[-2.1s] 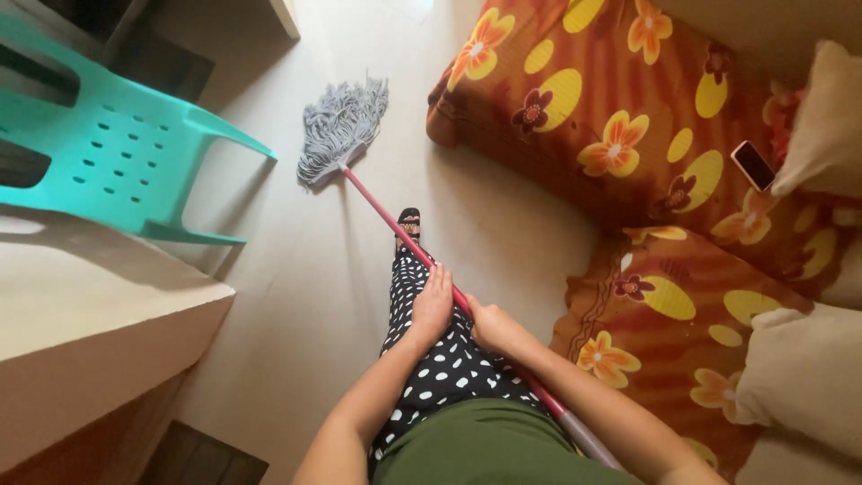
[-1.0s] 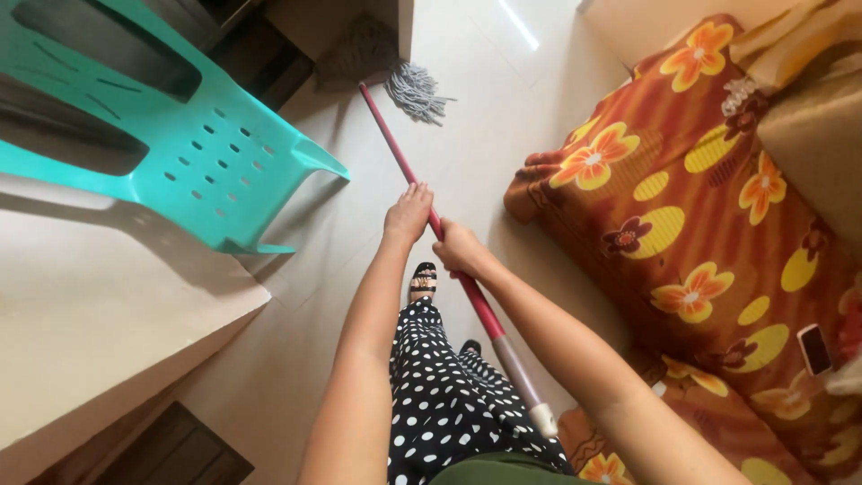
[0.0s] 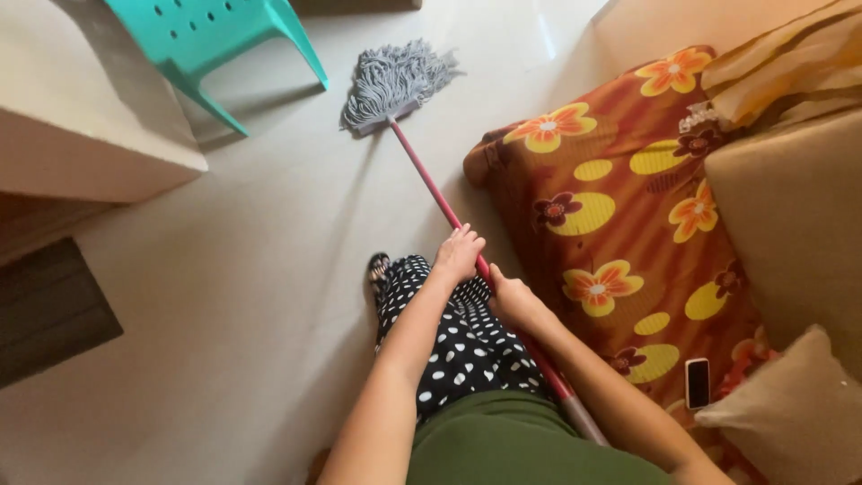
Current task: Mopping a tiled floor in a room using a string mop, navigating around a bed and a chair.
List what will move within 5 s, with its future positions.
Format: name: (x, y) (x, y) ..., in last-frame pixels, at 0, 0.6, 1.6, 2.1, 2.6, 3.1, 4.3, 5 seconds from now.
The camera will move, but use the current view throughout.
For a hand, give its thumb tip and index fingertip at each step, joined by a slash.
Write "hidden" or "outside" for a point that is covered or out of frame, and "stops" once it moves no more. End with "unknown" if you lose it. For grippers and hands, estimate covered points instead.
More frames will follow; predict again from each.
string mop with red handle and grey head: (430, 183) (357, 281) (436, 290) (323, 247) (412, 320) (406, 327) (213, 271) (186, 236)
left hand: (472, 268)/(479, 248) (423, 329)/(426, 313) (511, 301)/(499, 284) (394, 252)/(389, 242) (506, 316)/(494, 306) (495, 320)/(489, 311) (292, 240)/(295, 242) (270, 195)/(270, 194)
right hand: (490, 300)/(491, 266) (443, 379)/(435, 337) (539, 337)/(524, 314) (406, 285)/(400, 261) (545, 354)/(514, 326) (535, 354)/(505, 327) (316, 268)/(293, 251) (291, 194)/(267, 188)

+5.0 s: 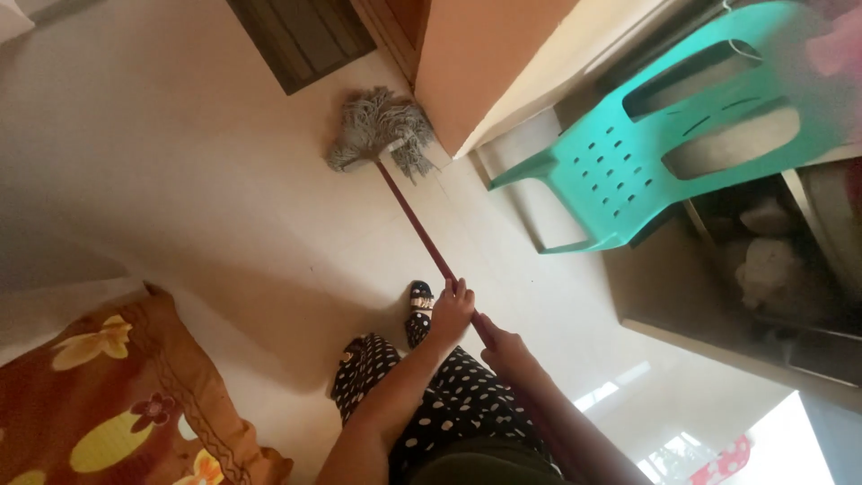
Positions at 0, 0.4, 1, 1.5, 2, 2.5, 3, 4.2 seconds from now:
string mop with red handle and grey head: (420, 232) (402, 184) (385, 325) (366, 379) (358, 371) (435, 411) (411, 417) (369, 387)
left hand: (466, 295)/(467, 294) (449, 238)/(450, 228) (452, 360)/(448, 354) (434, 396)/(435, 398) (436, 368)/(427, 351) (526, 377)/(497, 365) (478, 378)/(470, 371) (451, 348)/(449, 344)
right hand: (483, 351)/(480, 314) (460, 276)/(461, 248) (463, 441)/(457, 393) (463, 479)/(467, 446) (465, 452)/(454, 408) (560, 436)/(539, 405) (511, 441)/(486, 407) (490, 422)/(461, 388)

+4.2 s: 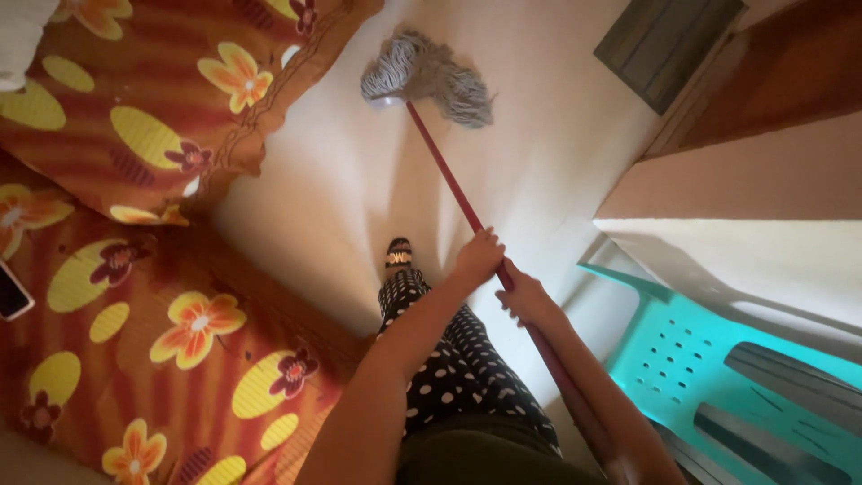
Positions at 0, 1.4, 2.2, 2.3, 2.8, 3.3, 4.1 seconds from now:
string mop with red handle and grey head: (451, 181) (441, 297) (438, 252) (436, 235) (426, 122) (432, 110) outside
left hand: (495, 251)/(499, 248) (473, 373)/(482, 365) (451, 324)/(467, 318) (446, 313)/(464, 306) (430, 202)/(447, 198) (434, 224)/(454, 218) (471, 81)/(482, 72)
right hand: (496, 293)/(505, 258) (477, 441)/(485, 399) (459, 355)/(469, 331) (455, 337)/(466, 315) (432, 205)/(446, 196) (432, 229)/(451, 216) (479, 48)/(486, 54)

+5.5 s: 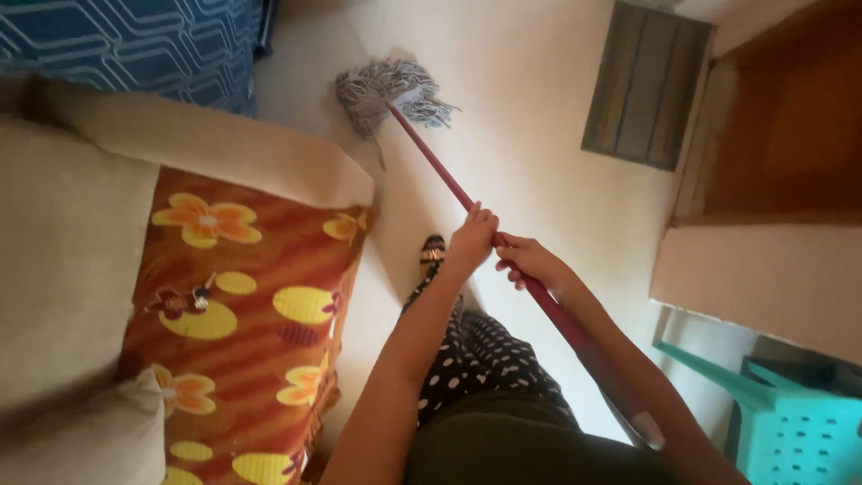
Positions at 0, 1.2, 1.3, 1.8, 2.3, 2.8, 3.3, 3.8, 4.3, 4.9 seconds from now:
string mop with red handle and grey head: (439, 168) (392, 99) (413, 125) (525, 244) (513, 160) (501, 93) (527, 104) (530, 176) (528, 331) (563, 202)
left hand: (489, 240)/(494, 229) (450, 187)/(450, 159) (468, 214)/(470, 186) (554, 352)/(566, 336) (534, 251)/(541, 235) (522, 195)/(531, 179) (537, 203)/(545, 197) (528, 261)/(534, 254) (503, 425)/(495, 420) (541, 285)/(544, 282)
right hand: (498, 250)/(501, 234) (445, 178)/(450, 173) (468, 210)/(470, 203) (571, 372)/(559, 354) (543, 258)/(537, 251) (531, 192)/(530, 195) (546, 200)/(546, 204) (534, 278)/(530, 276) (501, 458)/(495, 443) (537, 297)/(539, 298)

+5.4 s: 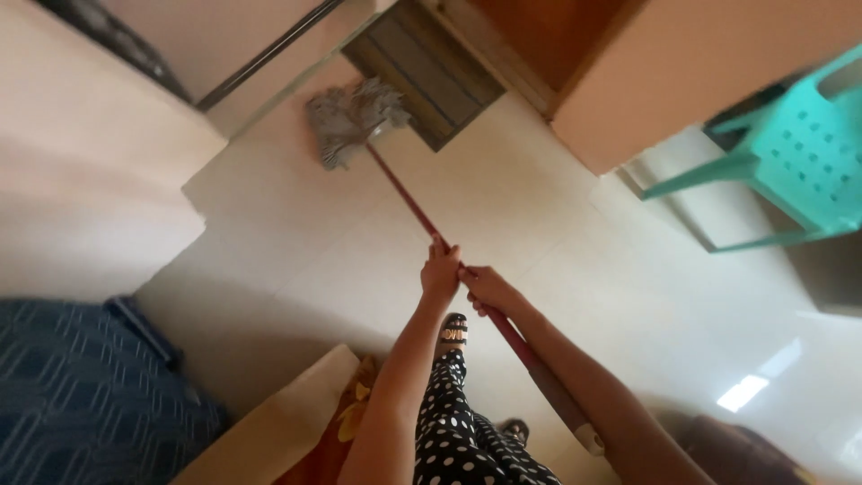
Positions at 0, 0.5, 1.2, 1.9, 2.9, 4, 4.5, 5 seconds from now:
string mop with red handle and grey head: (412, 205) (506, 329) (610, 450) (625, 321) outside (768, 424) (685, 450) (771, 413)
left hand: (458, 271)/(458, 251) (546, 416)/(545, 407) outside (596, 391)/(606, 391) outside (663, 430)/(674, 436) (566, 458)/(601, 477) (673, 421)/(706, 441)
right hand: (459, 271)/(458, 275) (557, 443)/(554, 432) outside (621, 443)/(620, 441) outside (690, 458)/(669, 449) outside/(581, 479) (674, 436)/(661, 428)

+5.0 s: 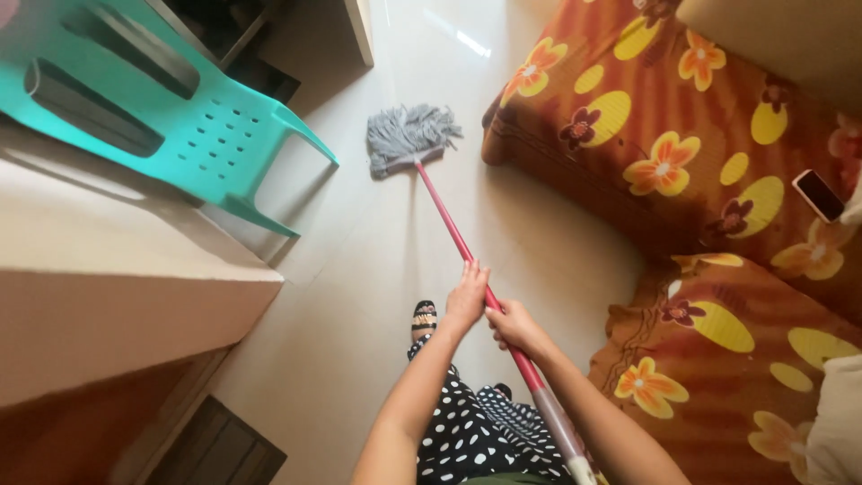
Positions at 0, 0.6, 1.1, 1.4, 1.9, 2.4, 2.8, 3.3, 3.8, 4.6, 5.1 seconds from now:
string mop with red handle and grey head: (448, 222) (419, 158) (473, 265) (477, 269) (448, 146) (447, 53) (443, 64) (412, 205) (393, 255) (408, 207) (394, 371)
left hand: (478, 301)/(487, 269) (442, 227)/(452, 203) (486, 349)/(498, 322) (486, 334)/(497, 316) (454, 209)/(467, 193) (452, 124)/(465, 109) (448, 133)/(457, 114) (426, 283)/(427, 260) (392, 330)/(400, 315) (397, 297)/(408, 274) (364, 478)/(383, 448)
right hand: (487, 311)/(486, 310) (447, 233)/(448, 236) (487, 369)/(485, 361) (486, 363)/(482, 359) (452, 220)/(450, 224) (449, 114)/(449, 120) (444, 143)/(441, 154) (398, 287)/(399, 287) (375, 330)/(379, 322) (383, 294)/(386, 299) outside

